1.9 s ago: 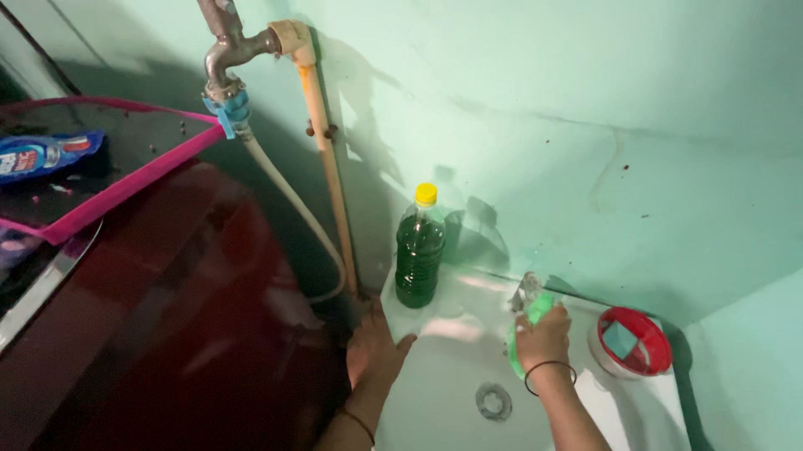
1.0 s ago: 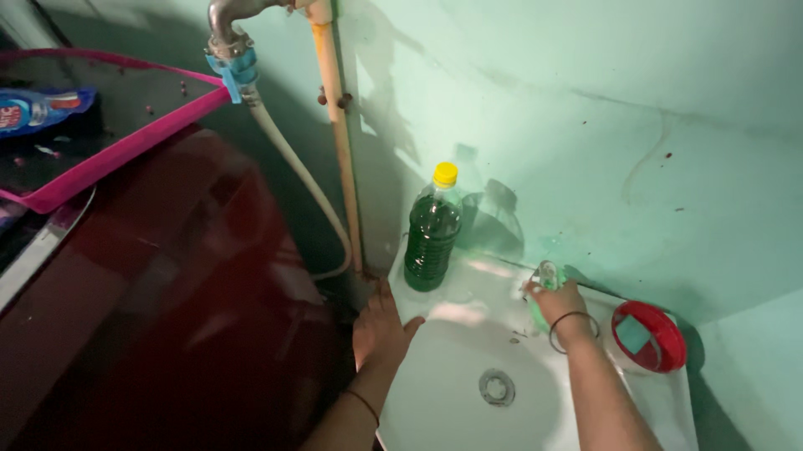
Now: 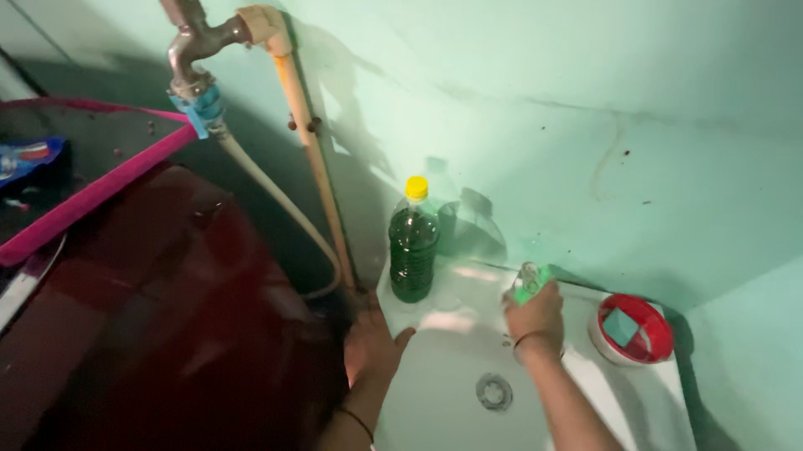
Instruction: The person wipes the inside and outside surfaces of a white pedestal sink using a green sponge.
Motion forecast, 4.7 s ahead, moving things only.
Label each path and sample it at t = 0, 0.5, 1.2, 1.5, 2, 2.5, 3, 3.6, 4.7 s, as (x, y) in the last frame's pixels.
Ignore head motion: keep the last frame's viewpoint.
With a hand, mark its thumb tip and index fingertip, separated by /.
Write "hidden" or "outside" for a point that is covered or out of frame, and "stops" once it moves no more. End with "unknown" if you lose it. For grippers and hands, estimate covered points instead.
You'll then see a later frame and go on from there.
right hand: (506, 296)/(547, 283) (502, 308)/(550, 286) (505, 300)/(546, 289) (503, 313)/(539, 287) (505, 308)/(548, 276) (509, 314)/(542, 297) (510, 323)/(548, 288) (509, 294)/(547, 278) (512, 288)/(556, 267)

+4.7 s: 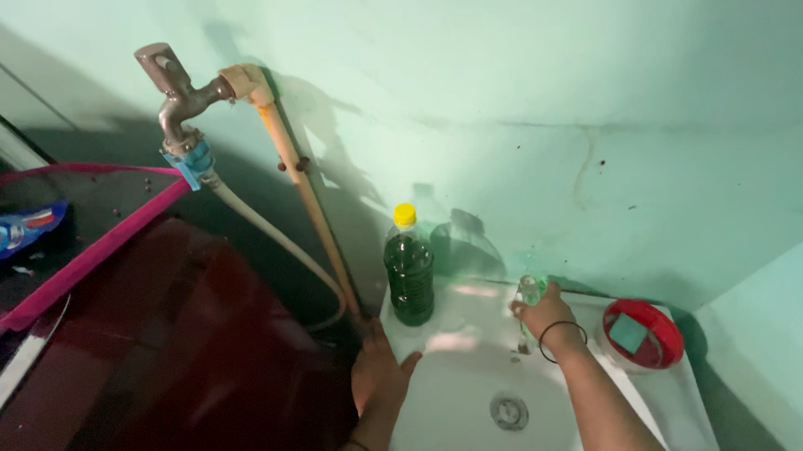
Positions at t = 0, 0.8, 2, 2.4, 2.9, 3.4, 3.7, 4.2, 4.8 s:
green sponge: (536, 294) (527, 311) (540, 295) (525, 308) (523, 313) (525, 312) (526, 300) (533, 297) (524, 312)
right hand: (511, 303)/(553, 278) (510, 329)/(547, 295) (512, 312)/(553, 280) (508, 327)/(549, 292) (506, 327)/(549, 294) (508, 329)/(546, 298) (511, 315)/(547, 283) (512, 310)/(548, 290) (511, 328)/(548, 294)

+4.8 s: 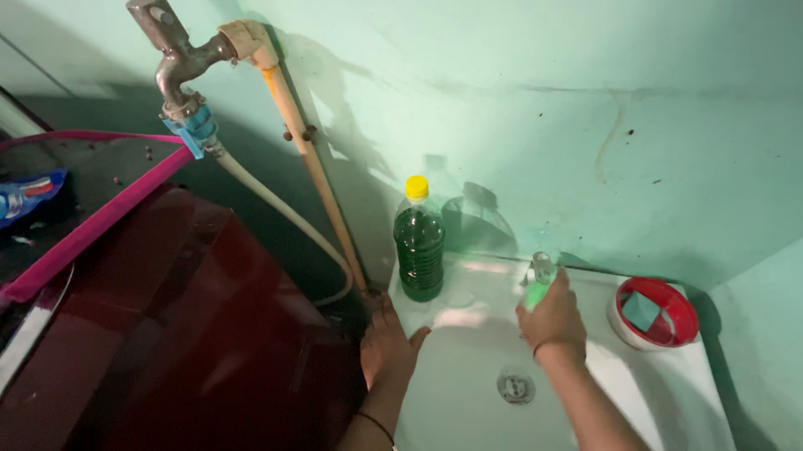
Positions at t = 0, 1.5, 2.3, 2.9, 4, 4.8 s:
green sponge: (537, 292) (539, 293) (551, 294) (548, 277) (543, 291) (545, 291)
right hand: (524, 307)/(562, 274) (522, 316)/(565, 278) (520, 291)/(549, 278) (525, 291)/(572, 268) (521, 301)/(568, 269) (512, 285)/(557, 270)

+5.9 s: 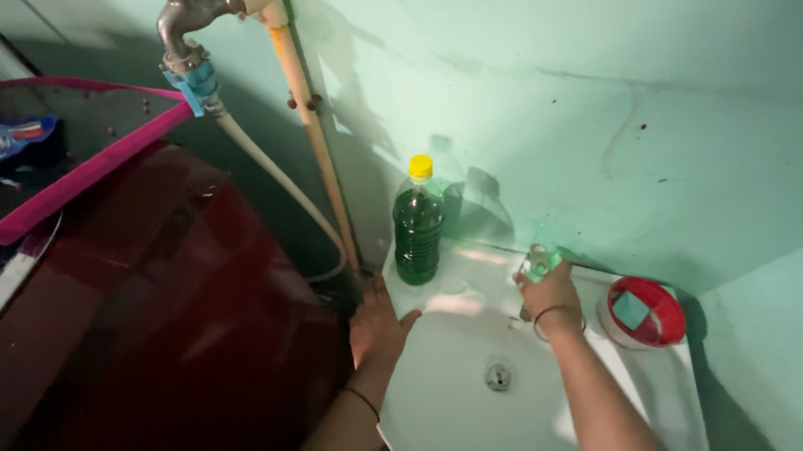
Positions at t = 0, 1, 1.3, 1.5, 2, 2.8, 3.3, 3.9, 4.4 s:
green sponge: (545, 267) (539, 274) (543, 273) (541, 273) (545, 263) (540, 289) (535, 357) (724, 289) (470, 377)
left hand: (418, 315)/(375, 277) (420, 313)/(375, 274) (420, 315)/(376, 274) (420, 314)/(376, 276) (419, 314)/(373, 274) (418, 316)/(373, 276) (417, 317)/(371, 279) (411, 320)/(374, 280) (476, 298)/(480, 289)
right hand: (517, 276)/(561, 264) (516, 282)/(562, 260) (516, 280)/(565, 261) (519, 285)/(566, 264) (519, 274)/(563, 261) (516, 298)/(564, 274) (518, 363)/(542, 334) (681, 292)/(760, 278) (469, 392)/(472, 350)

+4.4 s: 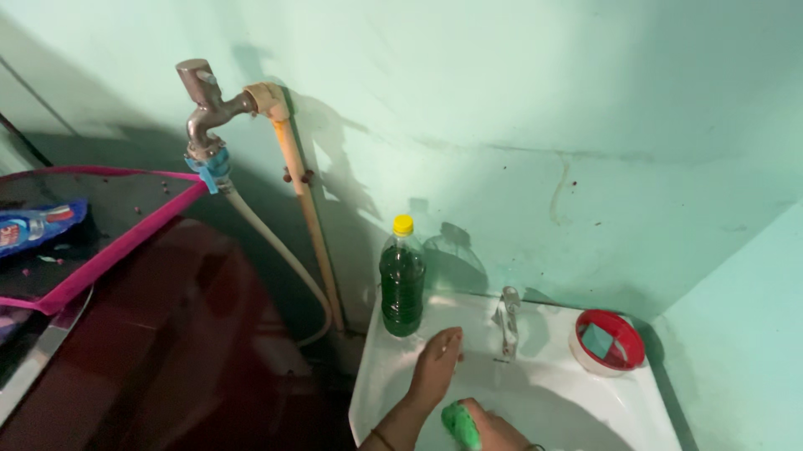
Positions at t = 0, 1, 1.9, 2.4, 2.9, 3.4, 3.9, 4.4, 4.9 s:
green sponge: (460, 425) (476, 407) (498, 425) (444, 320) (379, 345) (425, 303) (470, 345) (590, 368) (553, 389)
bottle of green liquid with yellow cap: (403, 282) (403, 282) (403, 282) (398, 282) (357, 271) (369, 284) (410, 283) (404, 286) (404, 286)
red and white soap tub: (607, 343) (607, 343) (607, 343) (607, 343) (607, 343) (607, 343) (607, 343) (607, 343) (556, 363)
left hand: (458, 340)/(461, 332) (497, 269)/(502, 281) (494, 339)/(489, 318) (419, 236)/(382, 213) (354, 232)/(347, 233) (368, 243)/(361, 244) (427, 241)/(405, 235) (484, 285)/(471, 253) (503, 314)/(518, 291)
right hand: (462, 440)/(460, 397) (471, 435)/(476, 382) (489, 447)/(492, 408) (436, 346)/(440, 316) (393, 361)/(381, 335) (423, 325)/(426, 307) (473, 372)/(470, 333) (587, 391)/(599, 356) (569, 396)/(553, 387)

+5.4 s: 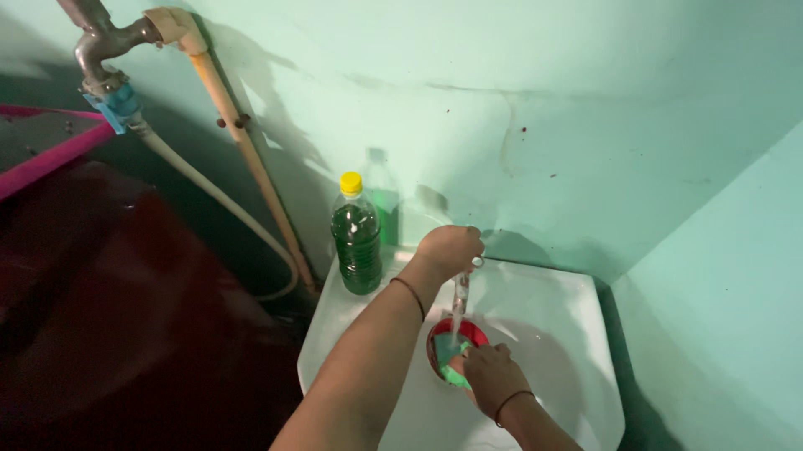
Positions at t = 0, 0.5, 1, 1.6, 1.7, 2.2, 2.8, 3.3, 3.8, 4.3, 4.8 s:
green sponge: (457, 371) (481, 358) (498, 326) (556, 276) (572, 288) (456, 383) (566, 298) (529, 285) (509, 303) (497, 287) (560, 312)
red and white soap tub: (457, 350) (484, 342) (502, 304) (553, 219) (568, 227) (425, 362) (388, 339) (404, 293) (413, 279) stops
left hand: (470, 268)/(469, 259) (469, 283)/(469, 271) (414, 326)/(425, 308) (366, 375)/(370, 362) (364, 375)/(367, 361) (375, 347)/(385, 337) (361, 320)/(369, 315) (396, 294)/(375, 289) (410, 304)/(366, 289) (336, 343)/(304, 308) (344, 339)/(310, 311)
right hand: (469, 389)/(468, 360) (495, 365)/(482, 357) (514, 345)/(494, 326) (557, 244)/(558, 219) (575, 251)/(573, 223) (438, 404)/(441, 384) (559, 291)/(573, 297) (520, 302)/(527, 289) (508, 324)/(509, 299) (489, 311)/(498, 292) (549, 332)/(562, 314)

